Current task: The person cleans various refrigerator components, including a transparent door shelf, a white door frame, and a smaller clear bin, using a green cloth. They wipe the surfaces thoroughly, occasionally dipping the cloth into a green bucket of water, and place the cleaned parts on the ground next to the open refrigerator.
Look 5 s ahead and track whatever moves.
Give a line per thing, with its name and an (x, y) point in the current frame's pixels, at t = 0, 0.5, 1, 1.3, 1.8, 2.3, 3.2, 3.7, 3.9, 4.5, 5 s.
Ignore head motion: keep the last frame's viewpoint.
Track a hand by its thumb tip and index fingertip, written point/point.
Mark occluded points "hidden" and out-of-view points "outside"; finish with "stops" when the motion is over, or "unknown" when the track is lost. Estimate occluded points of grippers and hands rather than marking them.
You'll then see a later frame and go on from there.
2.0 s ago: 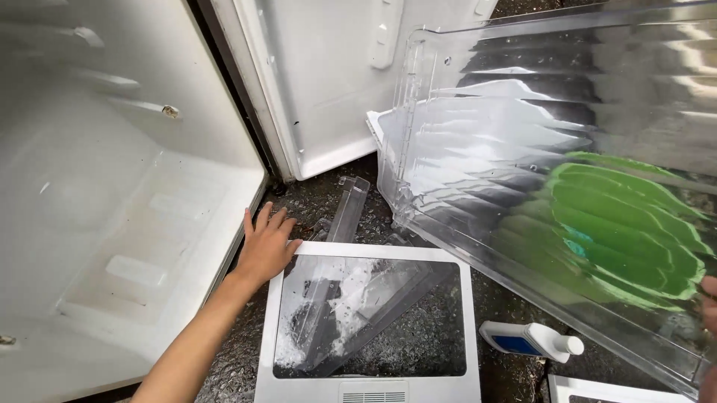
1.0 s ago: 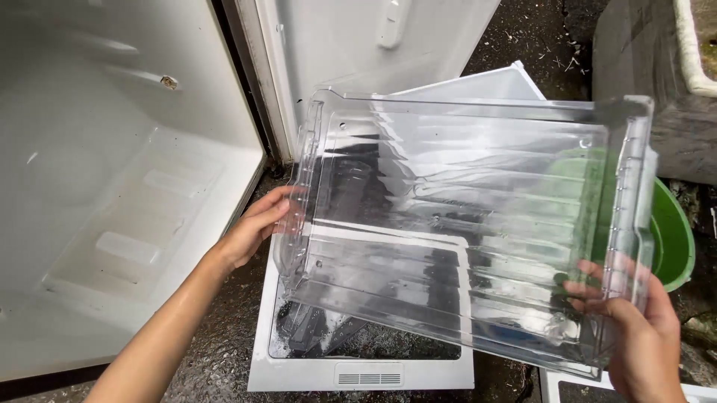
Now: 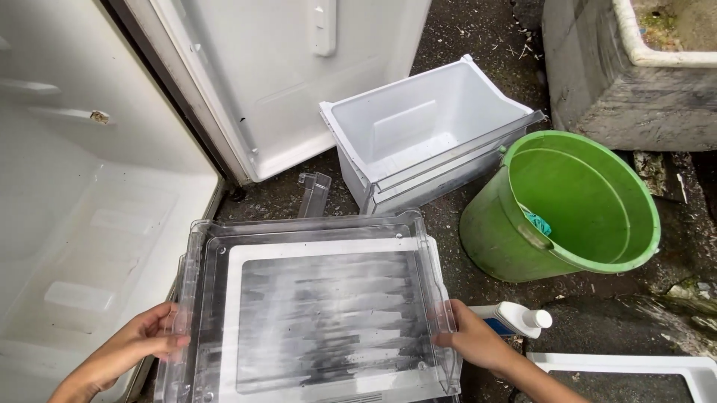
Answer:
clear plastic fridge tray: (311, 313) (303, 306) (318, 285) (318, 285) (318, 285) (318, 285) (318, 285) (318, 285) (318, 285) (318, 285) (318, 317)
teal green cloth: (538, 223) (538, 223) (538, 223) (534, 209) (523, 217) (513, 223) (574, 204) (572, 213) (574, 199) (318, 209) (268, 263)
green plastic bucket: (562, 207) (562, 207) (562, 207) (577, 223) (565, 230) (555, 220) (540, 206) stops
left hand: (187, 340)/(190, 327) (204, 323)/(170, 282) (525, 218)/(483, 192) (503, 232)/(484, 214) (500, 238)/(479, 214) (511, 225)/(478, 212) (620, 181)/(567, 171) (574, 191)/(552, 200) (586, 182)/(568, 184) (326, 228)/(319, 172) (284, 275)/(261, 246)
right hand: (434, 338)/(431, 316) (580, 238)/(584, 231) (565, 277)/(552, 271) (529, 220)/(548, 220) (478, 227)/(491, 228) (518, 209)/(511, 216) (580, 192)/(574, 191) (589, 205)/(571, 204) (591, 203)/(563, 210) (473, 240)/(468, 225) (422, 295)/(432, 272)

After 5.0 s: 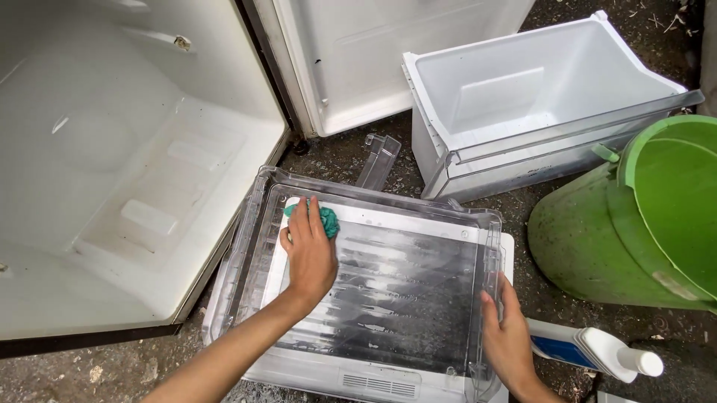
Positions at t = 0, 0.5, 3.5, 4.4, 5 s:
clear plastic fridge tray: (358, 289) (354, 290) outside outside outside
teal green cloth: (316, 219) (460, 296) outside outside outside
left hand: (330, 236)/(312, 200) (438, 322)/(471, 300) outside outside outside/(210, 395)
right hand: (486, 294)/(503, 270) (490, 297)/(501, 277) outside outside outside

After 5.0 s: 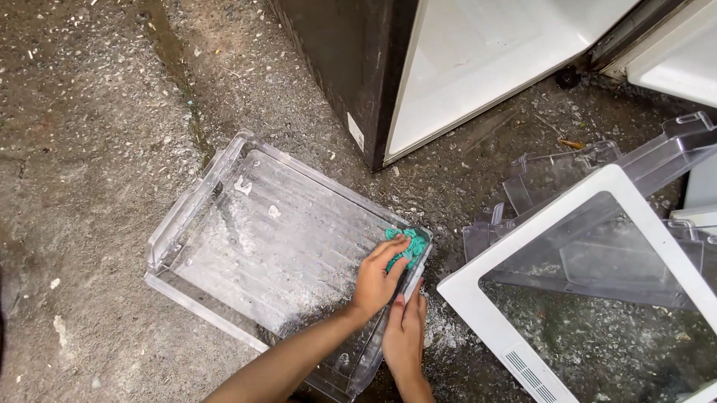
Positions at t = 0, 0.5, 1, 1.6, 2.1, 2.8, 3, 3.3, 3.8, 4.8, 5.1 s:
clear plastic fridge tray: (289, 263) (292, 266) (295, 260) (294, 263) (297, 261) (300, 245) (301, 247) (304, 248) (300, 250) (346, 248) (331, 255)
teal green cloth: (406, 246) (355, 352) (411, 256) (396, 279) (337, 242) (346, 195) (415, 242) (342, 197) (360, 210) (363, 296) (284, 244)
left hand: (407, 259)/(410, 240) (344, 376)/(355, 356) (406, 268)/(415, 246) (387, 290)/(403, 272) (335, 251)/(336, 230) (353, 205)/(343, 182) (406, 263)/(420, 233) (332, 204)/(343, 192) (372, 211)/(359, 204) (358, 310)/(381, 285) (279, 252)/(291, 221)
right hand: (402, 297)/(421, 276) (408, 298)/(428, 281) (409, 295)/(426, 276) (406, 295)/(426, 274) (402, 295)/(433, 276) (394, 300)/(430, 271) (400, 302)/(434, 270) (396, 298)/(436, 269) (397, 296)/(435, 271) (416, 298)/(449, 273) (408, 298)/(446, 274)

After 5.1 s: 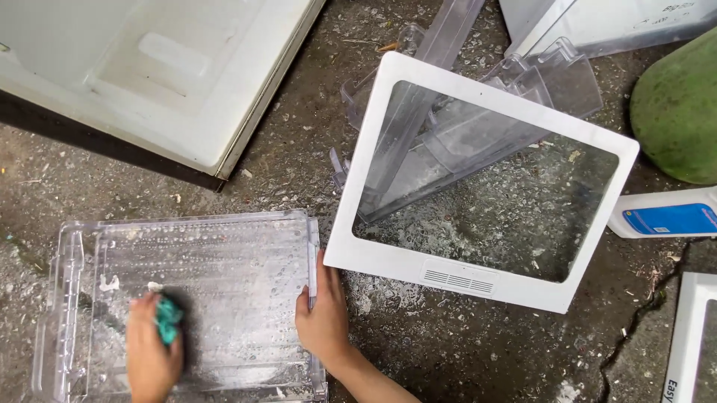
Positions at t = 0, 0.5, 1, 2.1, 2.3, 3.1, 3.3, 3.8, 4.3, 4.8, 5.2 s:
clear plastic fridge tray: (185, 311) (188, 323) (186, 330) (182, 337) (182, 338) (180, 327) (178, 329) (176, 338) stops
teal green cloth: (167, 319) (215, 331) (267, 334) (293, 360) (288, 281) (107, 253) (99, 259) (201, 305) (225, 310) (227, 308) (215, 314)
left hand: (169, 329)/(157, 295) (222, 352)/(225, 318) (282, 357)/(288, 322) (289, 392)/(304, 351) (277, 315)/(288, 270) (86, 285)/(85, 234) (109, 274)/(89, 248) (232, 306)/(201, 292) (239, 306)/(234, 295) (214, 282)/(230, 292) (197, 289)/(212, 298)
right hand: (301, 293)/(324, 249) (294, 301)/(312, 253) (293, 298)/(312, 255) (292, 303)/(307, 261) (292, 301)/(309, 262) (288, 301)/(307, 263) (290, 304)/(308, 264) (293, 302)/(308, 261) stops

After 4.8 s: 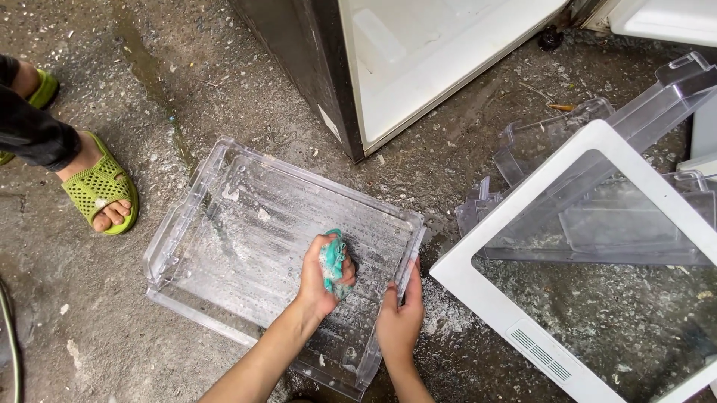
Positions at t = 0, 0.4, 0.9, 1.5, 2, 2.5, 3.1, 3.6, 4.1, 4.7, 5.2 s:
teal green cloth: (334, 263) (324, 263) (292, 269) (295, 286) (290, 294) (290, 294) (304, 295) (295, 295) (239, 249) (307, 335) (302, 320)
left hand: (334, 236)/(342, 250) (320, 234)/(327, 249) (276, 242)/(299, 243) (310, 282)/(279, 276) (306, 287)/(298, 277) (306, 288)/(274, 286) (314, 298)/(285, 282) (313, 289)/(289, 275) (260, 247)/(221, 232) (285, 363)/(322, 342) (284, 349)/(318, 312)

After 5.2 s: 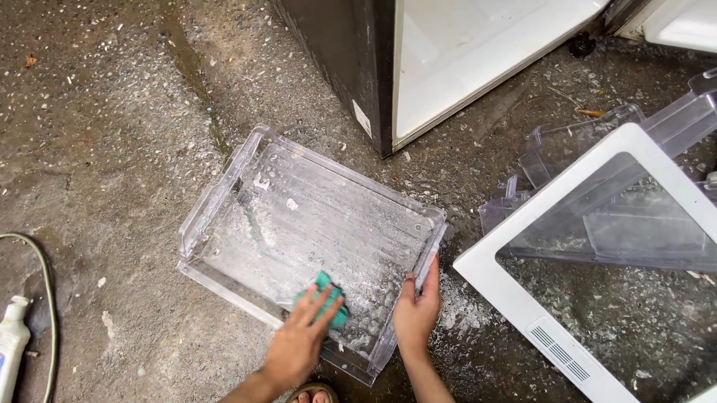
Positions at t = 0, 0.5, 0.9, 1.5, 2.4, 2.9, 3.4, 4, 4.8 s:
clear plastic fridge tray: (314, 251) (312, 251) (313, 248) (318, 252) (316, 253) (314, 250) (314, 255) (220, 218) (494, 373)
teal green cloth: (327, 301) (415, 232) (277, 170) (347, 296) (374, 318) (249, 315) (175, 236) (3, 235) (427, 250)
left hand: (308, 327)/(343, 294) (407, 248)/(429, 224) (277, 176)/(272, 155) (347, 318)/(362, 298) (369, 345)/(389, 321) (260, 326)/(249, 296) (187, 223)/(185, 216) (41, 286)/outside (453, 232)/(438, 193)
right hand: (407, 283)/(435, 254) (411, 279)/(437, 254) (408, 283)/(437, 254) (409, 283)/(438, 254) (414, 280)/(442, 256) (408, 278)/(440, 255) (394, 299)/(437, 278) (369, 273)/(374, 254) (707, 333)/(643, 294)

